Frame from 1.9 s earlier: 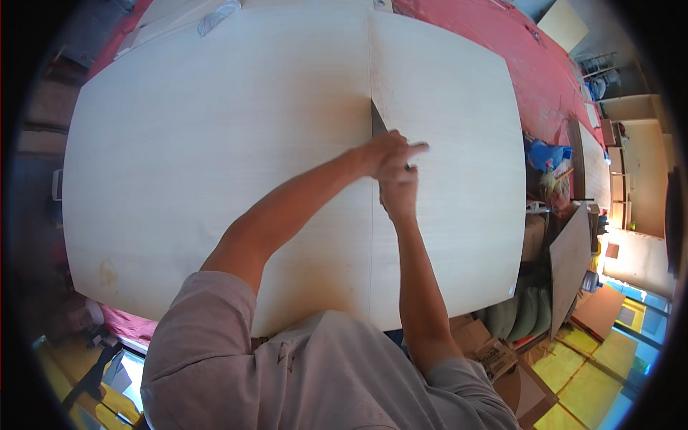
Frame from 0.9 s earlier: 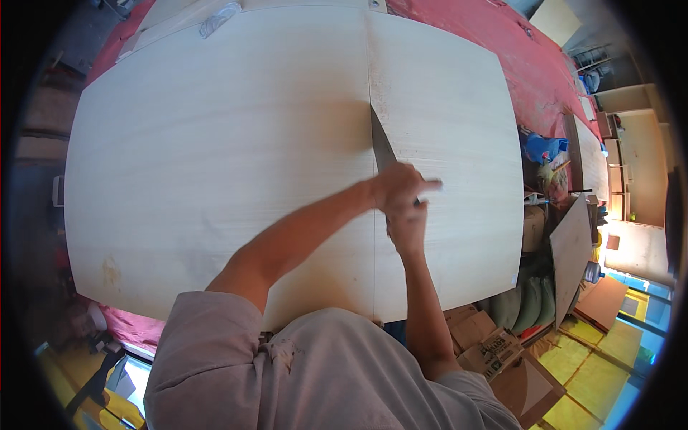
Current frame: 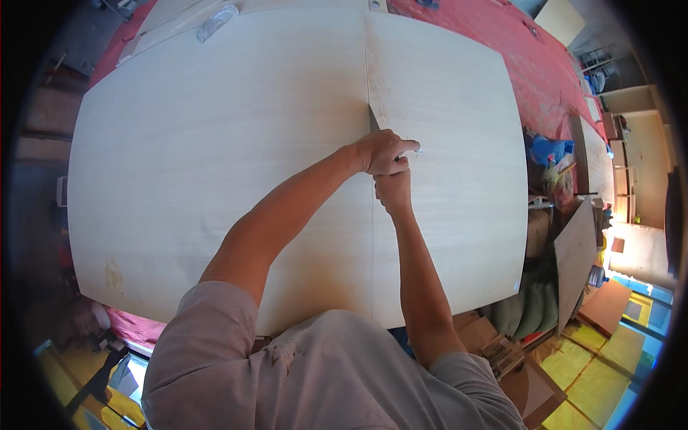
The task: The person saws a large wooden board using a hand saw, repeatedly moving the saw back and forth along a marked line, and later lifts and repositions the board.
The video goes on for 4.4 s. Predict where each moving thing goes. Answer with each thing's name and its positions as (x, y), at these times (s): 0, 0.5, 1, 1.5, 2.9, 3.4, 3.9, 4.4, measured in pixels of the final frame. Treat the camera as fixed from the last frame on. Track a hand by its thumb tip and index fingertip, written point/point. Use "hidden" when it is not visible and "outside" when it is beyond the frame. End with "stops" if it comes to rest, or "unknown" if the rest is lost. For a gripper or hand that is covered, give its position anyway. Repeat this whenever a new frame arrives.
hand saw with blue handle: (375, 124) (387, 237) (373, 133) (391, 226) (374, 152) (390, 243) (374, 148) (389, 243)
left hand: (402, 159)/(415, 146) (431, 343)/(454, 316) (410, 169)/(424, 152) (433, 316)/(453, 289) (407, 207)/(423, 189) (425, 339)/(456, 318) (402, 194)/(422, 172) (432, 333)/(463, 303)
right hand: (377, 159)/(382, 163) (394, 322)/(421, 297) (377, 171)/(387, 168) (398, 309)/(425, 282) (382, 203)/(382, 202) (398, 336)/(411, 319) (376, 193)/(377, 195) (404, 341)/(422, 321)

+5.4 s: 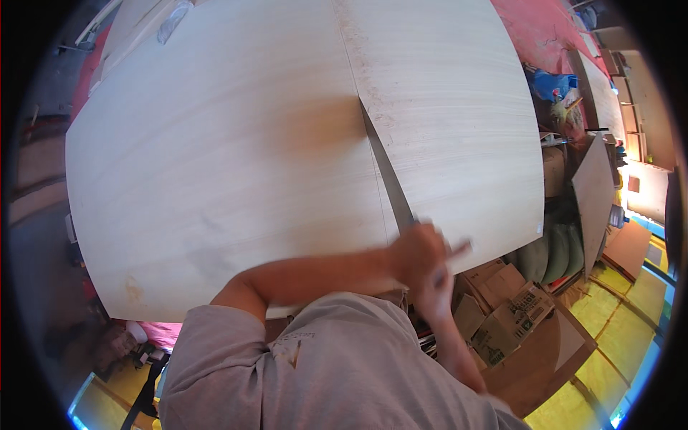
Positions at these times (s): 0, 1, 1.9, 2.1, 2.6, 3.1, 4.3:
hand saw with blue handle: (392, 187) (385, 163) (393, 190) (370, 107) (410, 246) (360, 104) (390, 181)
left hand: (434, 273)/(467, 244) (416, 232)/(427, 209) (428, 277)/(439, 253) (391, 158)/(400, 143) (444, 347)/(465, 324) (383, 149)/(398, 136) (436, 256)/(455, 241)
right hand: (409, 264)/(411, 257) (372, 234)/(374, 235) (382, 277)/(385, 271) (356, 160)/(357, 160) (411, 342)/(414, 325) (357, 152)/(358, 157) (408, 254)/(408, 244)

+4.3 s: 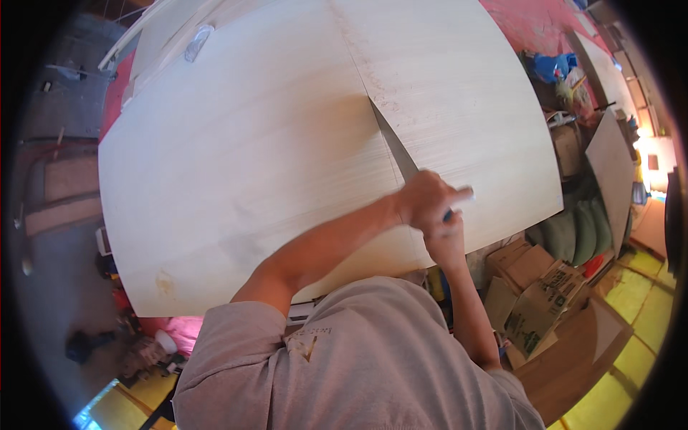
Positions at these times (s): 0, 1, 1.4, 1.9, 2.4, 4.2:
hand saw with blue handle: (400, 154) (399, 151) (418, 201) (384, 127) (422, 207) (427, 217)
left hand: (450, 215)/(465, 200) (453, 203)/(469, 183) (484, 299)/(505, 268) (424, 167)/(438, 154) (478, 307)/(498, 282) (488, 313)/(507, 285)
right hand: (426, 224)/(426, 215) (431, 214)/(437, 198) (451, 285)/(470, 260) (404, 176)/(407, 170) (451, 279)/(451, 269) (459, 282)/(466, 265)

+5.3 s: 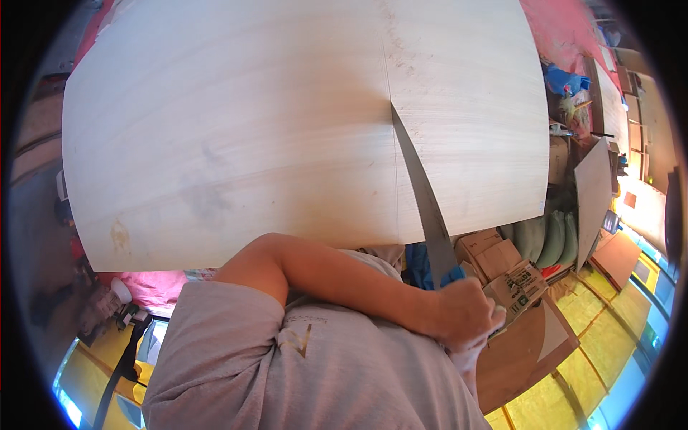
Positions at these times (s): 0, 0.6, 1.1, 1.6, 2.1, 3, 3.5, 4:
hand saw with blue handle: (427, 210) (398, 110) (421, 206) (401, 132) (413, 195) (405, 143) (433, 224) (398, 98)
left hand: (478, 331)/(488, 308) (435, 170)/(450, 158) (468, 322)/(478, 301) (433, 203)/(439, 194) (449, 283)/(450, 269) (428, 200)/(447, 195) (466, 334)/(485, 317) (411, 144)/(423, 142)
right hand: (440, 292)/(458, 271) (413, 166)/(416, 153) (440, 288)/(448, 270) (409, 198)/(419, 182) (423, 262)/(435, 241) (403, 207)/(402, 200) (417, 331)/(431, 311) (378, 147)/(378, 150)

